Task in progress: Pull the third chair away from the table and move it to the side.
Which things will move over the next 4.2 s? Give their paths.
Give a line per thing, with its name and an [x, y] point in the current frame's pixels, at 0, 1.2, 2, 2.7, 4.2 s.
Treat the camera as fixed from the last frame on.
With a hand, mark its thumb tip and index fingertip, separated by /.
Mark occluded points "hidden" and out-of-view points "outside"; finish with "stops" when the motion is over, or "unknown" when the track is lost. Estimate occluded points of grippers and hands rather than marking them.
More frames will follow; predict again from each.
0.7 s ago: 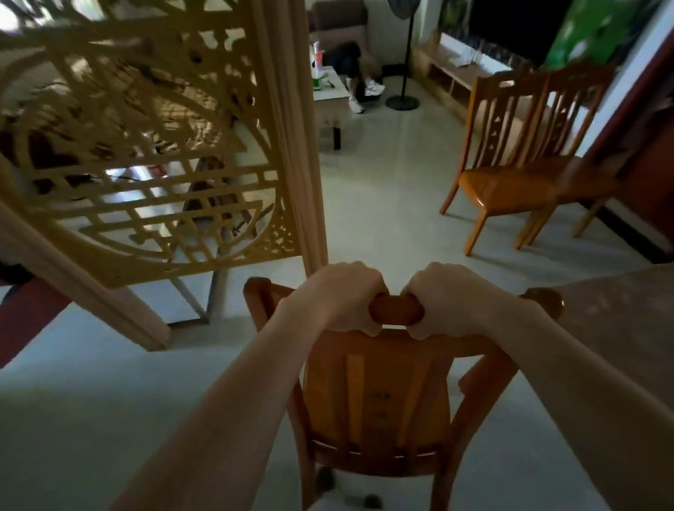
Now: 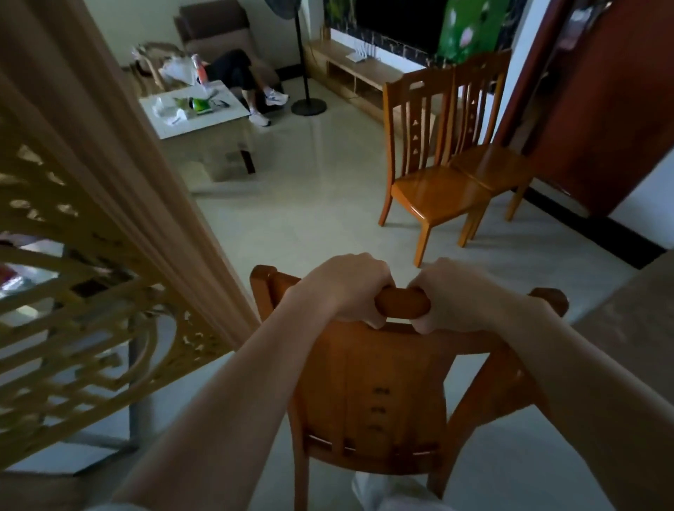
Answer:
wooden dining chair: [379, 388] [434, 180] [480, 150] [429, 151] [353, 125]
left hand: [381, 318]/[383, 307] [453, 159]/[460, 154] [501, 146]/[500, 137] [464, 153]/[467, 155] [338, 124]/[345, 116]
right hand: [410, 323]/[416, 311] [471, 161]/[483, 154] [511, 149]/[519, 139] [458, 154]/[459, 148] [339, 123]/[332, 131]

